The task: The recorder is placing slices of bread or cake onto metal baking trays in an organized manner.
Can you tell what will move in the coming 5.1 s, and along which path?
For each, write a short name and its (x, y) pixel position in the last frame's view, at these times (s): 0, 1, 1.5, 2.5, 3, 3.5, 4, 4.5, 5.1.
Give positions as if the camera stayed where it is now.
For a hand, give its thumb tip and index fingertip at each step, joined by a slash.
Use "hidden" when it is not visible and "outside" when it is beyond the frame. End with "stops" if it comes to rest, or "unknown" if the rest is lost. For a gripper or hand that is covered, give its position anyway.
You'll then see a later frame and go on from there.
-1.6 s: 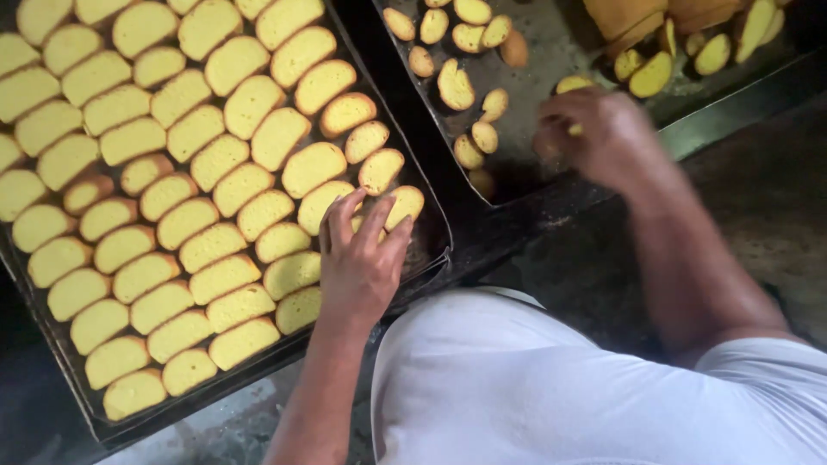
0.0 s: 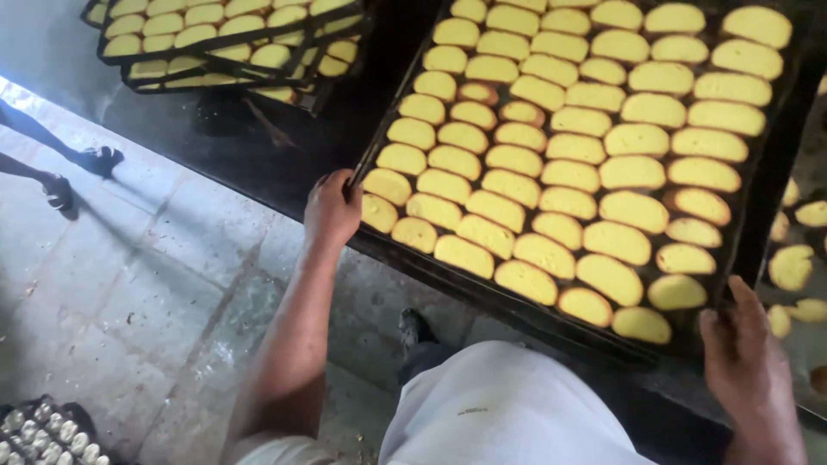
dark baking tray full of yellow slices: (581, 168) (602, 173) (514, 113) outside stops
left hand: (359, 184)/(349, 172) (400, 164)/(385, 127) (273, 125)/(239, 45) (156, 174)/(160, 176) (251, 90)/(203, 71) (284, 34)/(217, 11) (294, 10)/outside outside outside

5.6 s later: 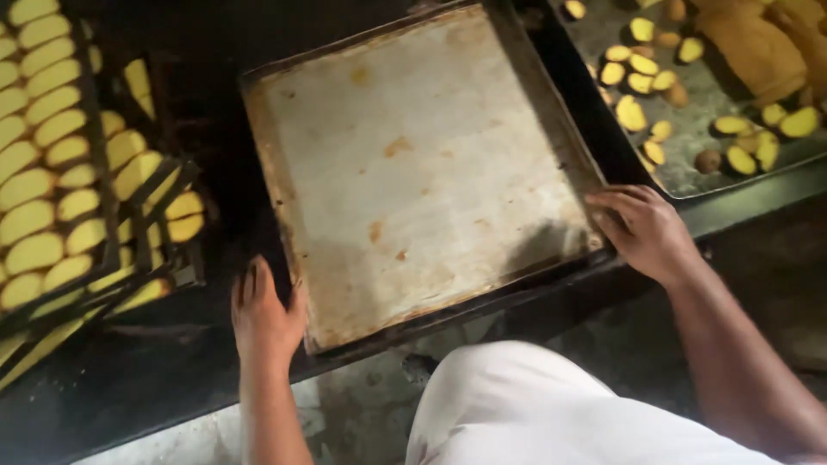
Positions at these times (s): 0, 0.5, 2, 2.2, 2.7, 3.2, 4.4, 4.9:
stained silver baking tray: (420, 174) (413, 182) (303, 280) (225, 410) outside (246, 448) (462, 178) (470, 212)
left hand: (299, 282)/(263, 255) (295, 312)/(266, 286) outside outside outside outside (395, 378)/(332, 366) (415, 371)/(368, 352)
right hand: (598, 214)/(593, 193) (607, 209)/(609, 161) (435, 256)/(374, 200) (365, 382)/(291, 342) outside (441, 452)/(357, 376) (741, 137)/(737, 88) unknown

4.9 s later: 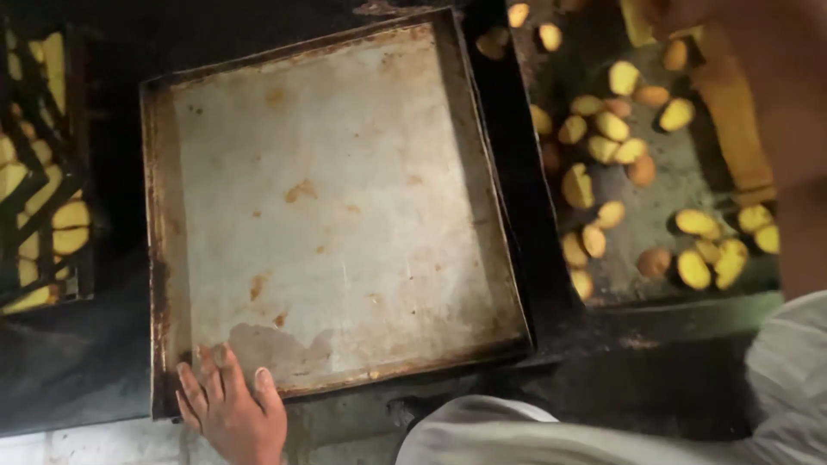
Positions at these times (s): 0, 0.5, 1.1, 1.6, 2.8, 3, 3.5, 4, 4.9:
stack of yellow cake slices: hidden hidden (441, 192) (370, 287) (347, 365) (213, 404) (151, 431) (142, 367) (152, 395)
small stack of yellow cake slices: hidden hidden hidden hidden hidden hidden outside outside (284, 335)
left hand: (262, 369)/(224, 347) (263, 371)/(234, 346) (264, 363)/(237, 343) (209, 417)/(172, 386) (200, 385)/(181, 354) (212, 377)/(192, 351) (200, 384)/(186, 360) stops

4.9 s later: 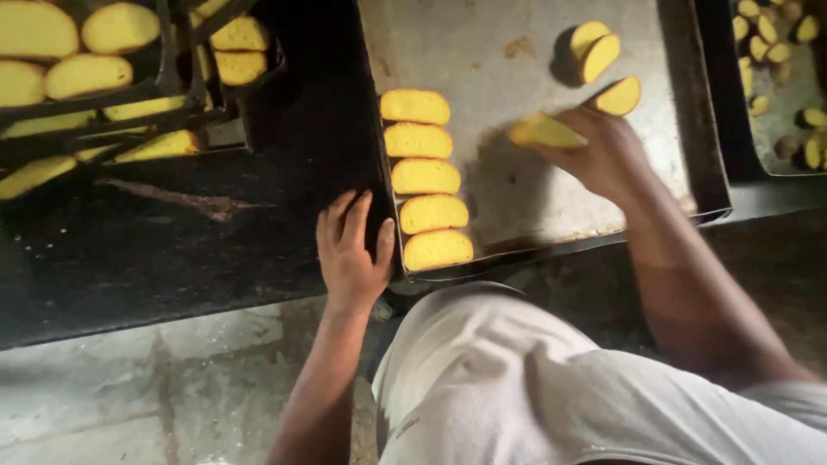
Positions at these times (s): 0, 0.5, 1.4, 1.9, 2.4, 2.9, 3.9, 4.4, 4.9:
small stack of yellow cake slices: (548, 133) (421, 37) (419, 76) stops
pair of small yellow cake slices: (594, 50) (594, 50) (592, 63) (471, 0) (406, 11) outside (410, 19) stops
single yellow cake slice: (618, 97) (618, 97) (618, 97) (618, 97) (618, 97) (618, 97) (618, 97) (538, 18) outside
left hand: (387, 221)/(367, 194) (388, 220)/(364, 193) (386, 224)/(365, 201) (388, 228)/(368, 209) (386, 231)/(365, 212) (384, 229)/(365, 210) (396, 224)/(379, 207) stops
right hand: (541, 152)/(556, 117) (427, 58)/(410, 17) (609, 80)/(610, 49) (483, 20)/outside outside outside (634, 27)/(640, 36) (536, 32)/outside outside

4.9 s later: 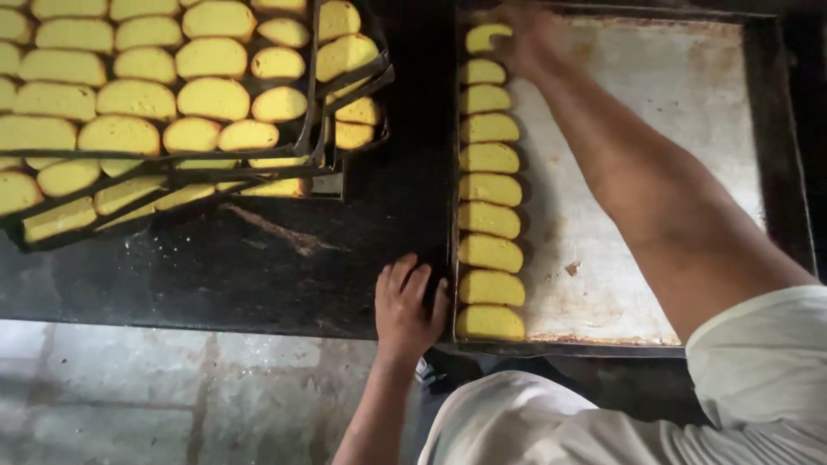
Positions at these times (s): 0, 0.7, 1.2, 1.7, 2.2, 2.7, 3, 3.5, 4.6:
stained silver baking tray: (620, 174) (620, 174) (599, 187) (589, 190) (595, 209) stops
single yellow cake slice: (488, 37) (461, 68) stops
stack of yellow cake slices: hidden hidden hidden hidden outside outside (709, 247) (600, 313) (551, 279)
left hand: (439, 283)/(427, 267) (438, 270)/(429, 257) (453, 250)/(433, 212) (437, 254)/(400, 208) (439, 260)/(415, 222) (464, 254)/(435, 215) (468, 261)/(437, 223) (474, 268)/(450, 231) (541, 363)/(535, 323)
right hand: (488, 39)/(489, 15) (564, 109)/(550, 79) (633, 266)/(654, 223) outside outside outside (742, 247)/(734, 200) (593, 335)/(604, 271) (557, 299)/(550, 245)

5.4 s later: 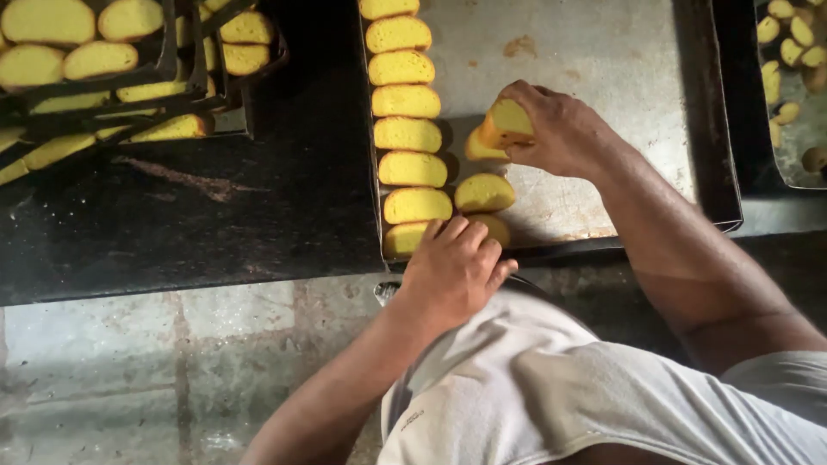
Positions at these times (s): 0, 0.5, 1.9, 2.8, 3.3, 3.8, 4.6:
stack of yellow cake slices: (504, 127) (486, 135) (455, 92) (497, 116) stops
left hand: (511, 270)/(484, 261) (480, 220)/(476, 211) (477, 156)/(459, 99) (471, 150)/(452, 87) (477, 146)/(461, 82) (484, 148)/(469, 84) (490, 152)/(471, 90)
right hand: (507, 159)/(505, 99) (487, 156)/(491, 97) (463, 44)/outside (823, 80)/outside unknown

